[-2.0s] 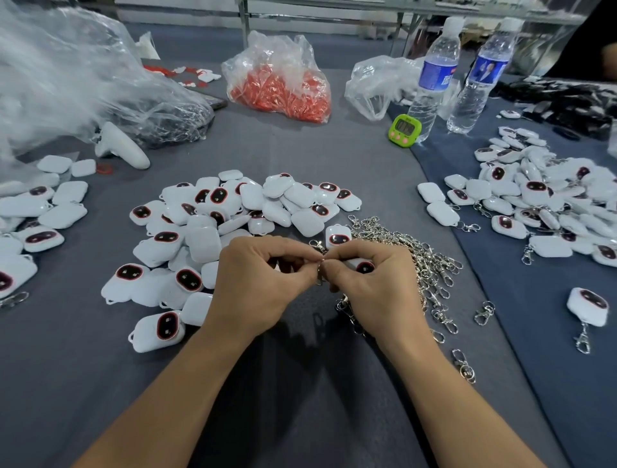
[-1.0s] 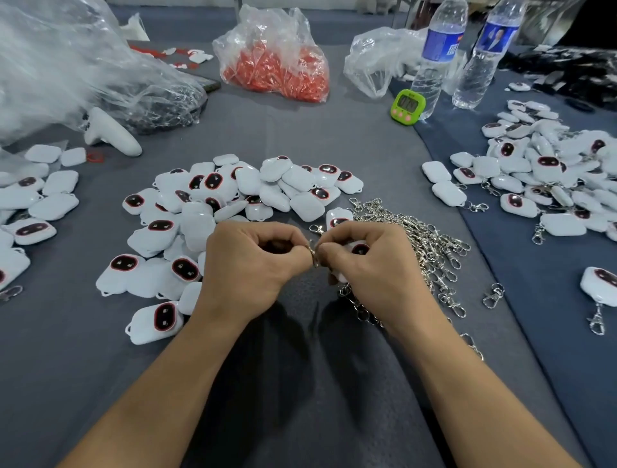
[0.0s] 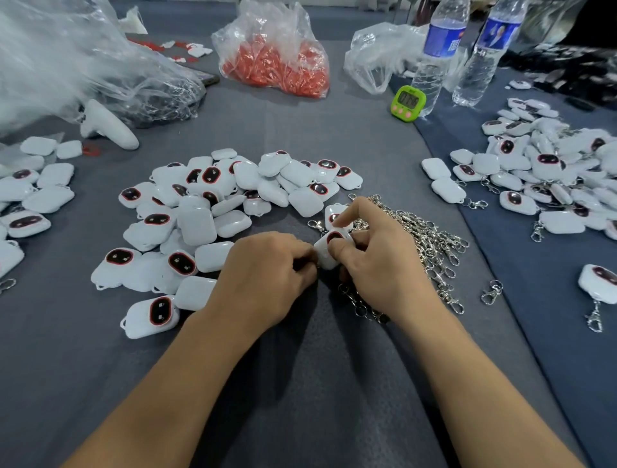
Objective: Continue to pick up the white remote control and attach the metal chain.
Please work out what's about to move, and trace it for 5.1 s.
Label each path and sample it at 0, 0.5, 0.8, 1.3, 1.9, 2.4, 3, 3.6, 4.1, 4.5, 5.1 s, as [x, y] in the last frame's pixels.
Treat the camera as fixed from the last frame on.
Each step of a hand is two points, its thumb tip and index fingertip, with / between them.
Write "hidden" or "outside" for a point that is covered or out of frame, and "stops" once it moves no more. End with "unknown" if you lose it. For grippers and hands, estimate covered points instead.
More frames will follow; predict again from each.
white remote control with red-rimmed black buttons: [333, 247] [335, 250] [336, 250] [338, 252] [340, 249] [339, 252] [345, 233] [344, 232] [342, 231] [329, 238] [316, 237]
metal chain with clasp: [316, 261] [318, 266] hidden hidden hidden [319, 265] [324, 238] [322, 246] [327, 259] [308, 255] [317, 246]
left hand: [315, 264]/[318, 260] [318, 262]/[315, 263] [320, 264]/[314, 266] [326, 262]/[314, 269] [328, 265]/[314, 273] [324, 266]/[316, 269] [328, 229]/[329, 231] [326, 246]/[323, 245] [328, 241]/[338, 237] [312, 256]/[304, 268] [298, 265]/[286, 274]
right hand: [332, 237]/[338, 229] [337, 239]/[343, 232] [339, 240]/[345, 233] [341, 244]/[346, 233] [334, 247]/[342, 236] [343, 247]/[347, 234] [344, 235]/[349, 225] [346, 225]/[356, 214] [344, 227]/[348, 219] [332, 231]/[340, 224] [310, 236]/[318, 230]

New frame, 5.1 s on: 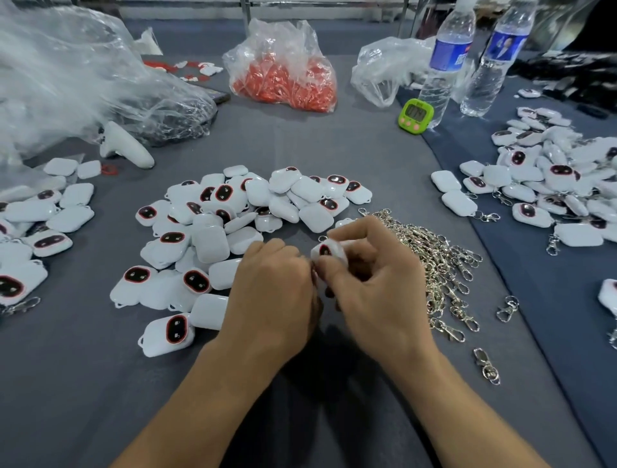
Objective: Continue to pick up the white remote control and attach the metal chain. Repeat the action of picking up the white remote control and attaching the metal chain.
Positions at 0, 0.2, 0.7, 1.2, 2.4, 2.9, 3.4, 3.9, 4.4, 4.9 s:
white remote control with red-rimmed black buttons: [329, 256] [348, 239] [338, 251] [350, 250] hidden [605, 251] stops
white remote control with red-rimmed black buttons: hidden hidden hidden hidden [289, 273] [283, 263] [326, 250] [317, 267] [331, 261] [337, 254]
white remote control with red-rimmed black buttons: [344, 224] [344, 224] [344, 224] [344, 224] [344, 224] [315, 267] [308, 268] [326, 243] stops
left hand: [310, 282]/[299, 291] [324, 252]/[332, 253] [306, 276]/[302, 287] [328, 256]/[326, 242] [316, 261]/[307, 254] [296, 268]/[304, 242] [325, 262]/[330, 206] [297, 277]/[300, 266] [294, 242]/[302, 234] [311, 251]/[314, 235]
right hand: [322, 254]/[330, 249] [355, 236]/[356, 229] [330, 247]/[342, 238] [351, 241]/[343, 242] [450, 195]/[426, 185] [341, 284]/[310, 260] [332, 242]/[327, 242] [320, 245]/[313, 264] [316, 278]/[303, 246] [314, 273]/[309, 244]

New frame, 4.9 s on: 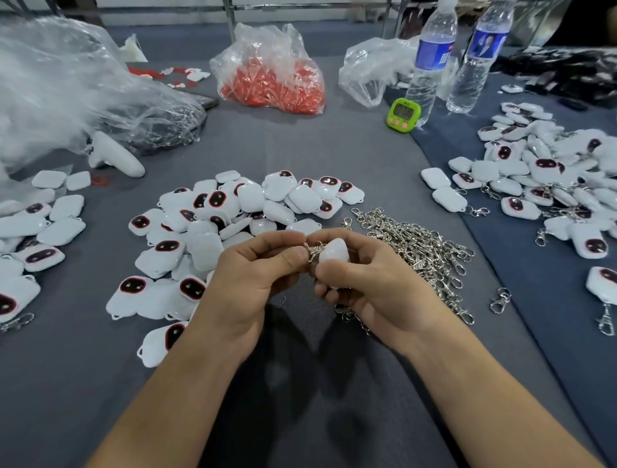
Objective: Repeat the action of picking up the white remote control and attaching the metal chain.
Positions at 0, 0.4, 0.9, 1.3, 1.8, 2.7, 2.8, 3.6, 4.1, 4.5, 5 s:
white remote control with red-rimmed black buttons: [334, 256] [351, 253] [351, 254] [366, 246] [356, 260] [357, 260] [362, 255] [360, 259] [362, 275] [348, 286] [364, 296]
metal chain with clasp: [313, 253] [314, 250] [316, 253] [328, 266] [321, 253] [320, 265] [320, 260] [290, 248] hidden hidden hidden
left hand: [308, 254]/[310, 238] [306, 252]/[305, 233] [308, 255]/[310, 236] [313, 255]/[318, 242] [314, 251]/[320, 249] [315, 258]/[315, 242] [313, 258]/[316, 245] [293, 256]/[295, 255] [305, 281]/[303, 280] stops
right hand: [312, 275]/[305, 246] [326, 267]/[331, 248] [326, 268]/[320, 244] [335, 258]/[337, 241] [323, 264]/[319, 260] [326, 263]/[324, 262] [328, 258]/[324, 252] [328, 264]/[323, 246] [338, 226]/[348, 258] [325, 234]/[342, 267] [367, 303]/[335, 279]

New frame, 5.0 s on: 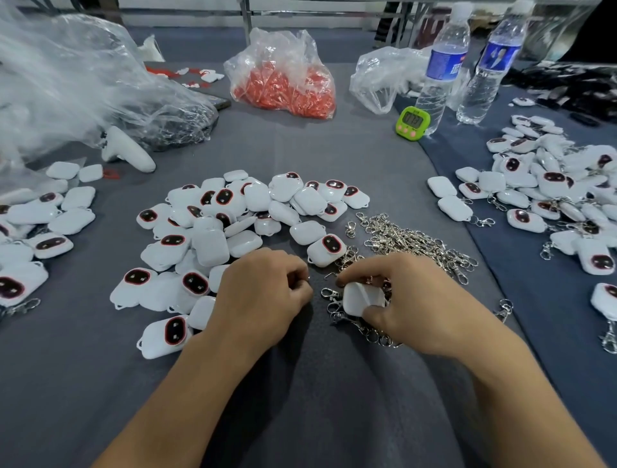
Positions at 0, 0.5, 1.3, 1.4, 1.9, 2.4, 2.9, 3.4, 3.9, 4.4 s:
white remote control with red-rimmed black buttons: [363, 299] [346, 252] [333, 267] [333, 268] [331, 273] [346, 267] [349, 262] [342, 262] [349, 256] [355, 253]
metal chain with clasp: hidden hidden hidden hidden hidden [326, 283] [328, 267] [319, 271] [325, 275] [332, 280]
left hand: [308, 281]/[305, 281] [310, 281]/[311, 277] [311, 285]/[315, 279] [313, 286]/[317, 278] [311, 287]/[304, 291] [324, 273]/[327, 260] [328, 271]/[330, 264] [317, 270]/[309, 283] [333, 267]/[331, 283] [339, 255]/[346, 283]
right hand: [366, 307]/[335, 281] [329, 255]/[344, 249] [325, 265]/[326, 260] [327, 267]/[328, 265] [325, 271]/[328, 272] [344, 257]/[339, 257] [346, 253]/[338, 252] [342, 254]/[336, 255] [347, 248]/[343, 246] [349, 243]/[342, 239]

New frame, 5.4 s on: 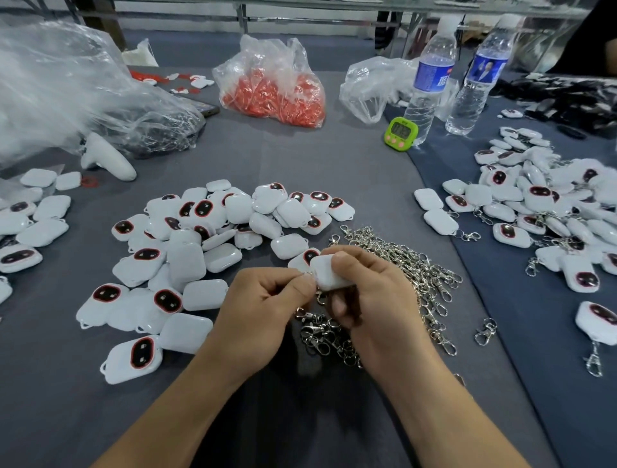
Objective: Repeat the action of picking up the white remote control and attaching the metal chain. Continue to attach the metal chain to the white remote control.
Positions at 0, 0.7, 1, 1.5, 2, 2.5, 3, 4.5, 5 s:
white remote control with red-rimmed black buttons: [331, 271] [330, 275] [325, 281] [314, 284] [311, 302] [307, 324] [314, 298] [514, 239] [514, 239]
white remote control with red-rimmed black buttons: [305, 260] [305, 260] [305, 260] [305, 260] [305, 260] [305, 260] [305, 260] [311, 265] [281, 269]
metal chain with clasp: [310, 279] [301, 286] [305, 291] [303, 287] [301, 283] [294, 290] [313, 284] [484, 242] [484, 242]
left hand: [313, 275]/[299, 310] [314, 290]/[313, 280] [310, 300]/[304, 303] [287, 296]/[278, 308] [299, 280]/[305, 261] [288, 274]/[290, 274] [310, 284]/[311, 274] [307, 286]/[323, 243] [272, 252]/[279, 243]
right hand: [328, 260]/[319, 258] [331, 266]/[319, 261] [325, 270]/[316, 269] [311, 278]/[306, 272] [315, 281]/[309, 276] [304, 293]/[297, 290] [324, 285]/[321, 285] [384, 245]/[380, 232] [318, 297]/[310, 293]

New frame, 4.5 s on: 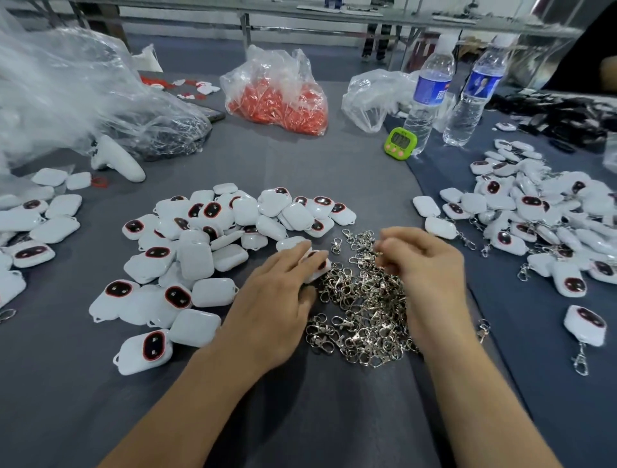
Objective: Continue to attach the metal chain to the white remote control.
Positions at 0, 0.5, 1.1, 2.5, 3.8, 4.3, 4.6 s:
white remote control with red-rimmed black buttons: [315, 265] [287, 268] [343, 259] [343, 288] [351, 286] stops
left hand: [311, 286]/[327, 245] [279, 252]/[285, 244] [321, 314]/[315, 291] [306, 277]/[313, 260] [310, 281]/[315, 276] [312, 272]/[315, 268] [312, 284]/[316, 276]
right hand: [385, 248]/[382, 235] [321, 296]/[314, 292] [339, 266]/[338, 256] [312, 281]/[306, 284] [316, 282]/[313, 283] [316, 284]/[312, 283] [319, 285]/[315, 277]

